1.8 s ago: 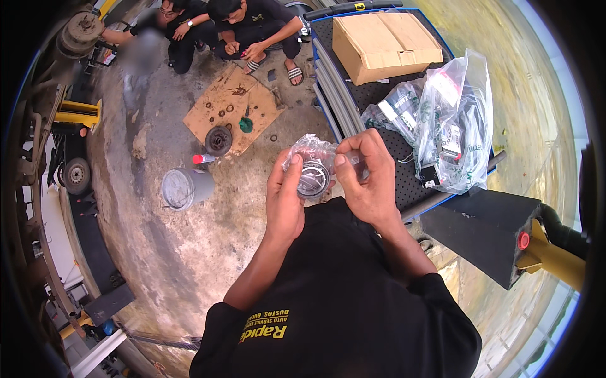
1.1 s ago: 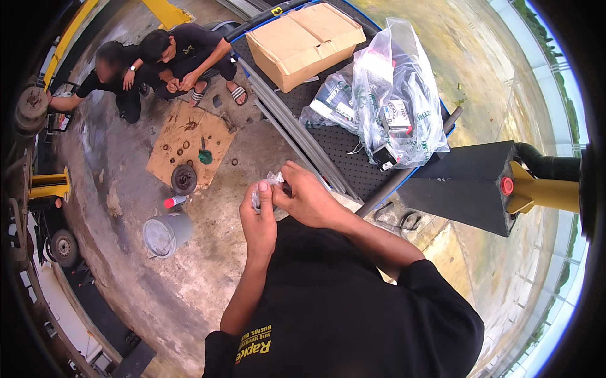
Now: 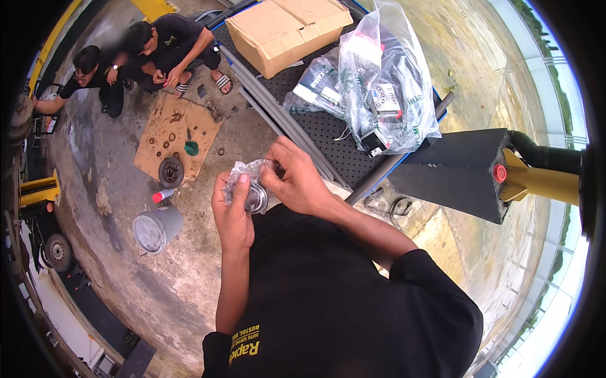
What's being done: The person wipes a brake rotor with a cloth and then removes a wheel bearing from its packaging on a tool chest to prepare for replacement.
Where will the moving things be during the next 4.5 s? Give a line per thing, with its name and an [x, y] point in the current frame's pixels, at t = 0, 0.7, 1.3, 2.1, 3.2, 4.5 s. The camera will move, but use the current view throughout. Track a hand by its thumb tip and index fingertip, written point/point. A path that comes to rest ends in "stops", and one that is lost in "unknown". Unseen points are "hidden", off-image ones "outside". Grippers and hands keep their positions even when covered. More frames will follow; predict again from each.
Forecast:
tapered roller bearing: [252, 197] [277, 187] [233, 186] [249, 147] [233, 149] [182, 175]
small clear plastic bearing wrapper: [247, 182] [278, 177] [235, 176] [252, 136] [235, 135] [179, 170]
left hand: [239, 173]/[245, 171] [269, 169]/[276, 163] [227, 166]/[233, 163] [242, 120]/[252, 124] [223, 117]/[240, 120] [163, 152]/[172, 153]
right hand: [265, 168]/[273, 166] [332, 143]/[348, 140] [271, 93]/[271, 82] [261, 128]/[256, 135] [250, 112]/[247, 129] [171, 147]/[182, 160]

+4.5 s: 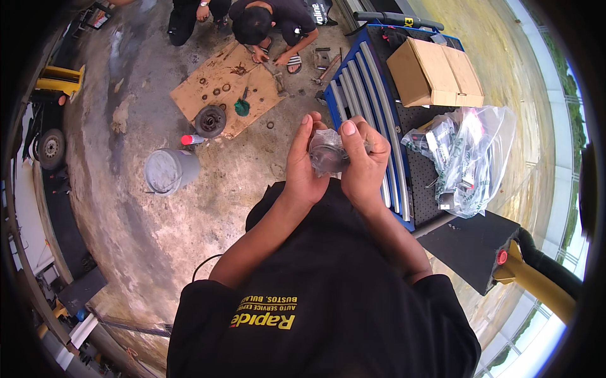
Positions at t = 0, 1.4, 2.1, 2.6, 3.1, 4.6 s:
tapered roller bearing: [328, 158] [333, 135] [344, 138] [451, 195] [456, 202] [466, 157]
small clear plastic bearing wrapper: [327, 151] [331, 145] [333, 149] [408, 183] [413, 177] [466, 173]
left hand: [304, 118]/[318, 127] [313, 129]/[332, 108] [314, 127]/[334, 119] [421, 164]/[423, 170] [419, 173]/[425, 165] [464, 150]/[474, 154]
right hand: [342, 128]/[343, 147] [337, 141]/[338, 142] [345, 152]/[341, 153] [446, 198]/[437, 203] [451, 204]/[447, 209] [460, 202]/[459, 197]

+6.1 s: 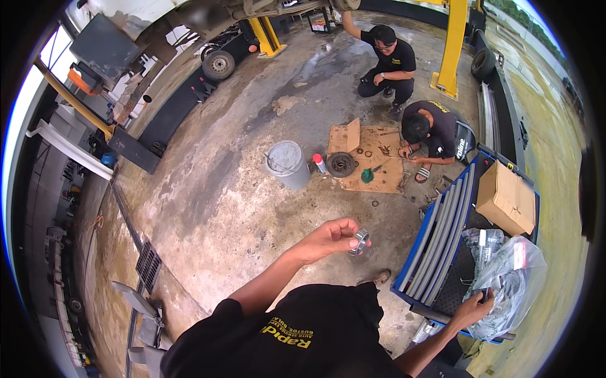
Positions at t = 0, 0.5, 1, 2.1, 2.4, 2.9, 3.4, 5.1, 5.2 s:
tapered roller bearing: [359, 242] [201, 261] [157, 223] [127, 144] [131, 127] [145, 99] [171, 74] [221, 14] [222, 13]
small black, red and white box: [485, 296] [234, 263] [162, 224] [130, 145] [131, 129] [143, 105] [166, 78] [222, 15] [223, 14]
left hand: [358, 239]/[359, 237] [198, 262]/[206, 261] [154, 224]/[159, 224] [121, 144]/[128, 145] [125, 128]/[132, 128] [141, 99]/[146, 101] [169, 76]/[172, 74] [220, 15]/[220, 15] [221, 14]/[222, 14]
right hand: [484, 295]/[491, 287] [219, 260]/[225, 248] [161, 231]/[156, 217] [127, 145]/[132, 146] [130, 130]/[134, 127] [144, 102]/[148, 100] [171, 72]/[174, 74] [222, 14]/[223, 14] [223, 13]/[224, 12]

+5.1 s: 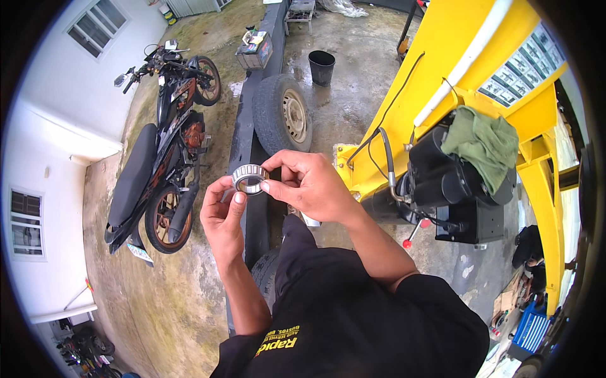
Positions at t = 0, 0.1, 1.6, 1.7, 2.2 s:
tapered roller bearing: [250, 179] [241, 152] outside outside outside
small black, red and white box: [311, 219] [299, 189] outside outside hidden
left hand: [242, 194]/[232, 179] [233, 164]/[225, 152] outside outside outside
right hand: [269, 186]/[268, 173] [258, 154]/[259, 142] outside outside outside

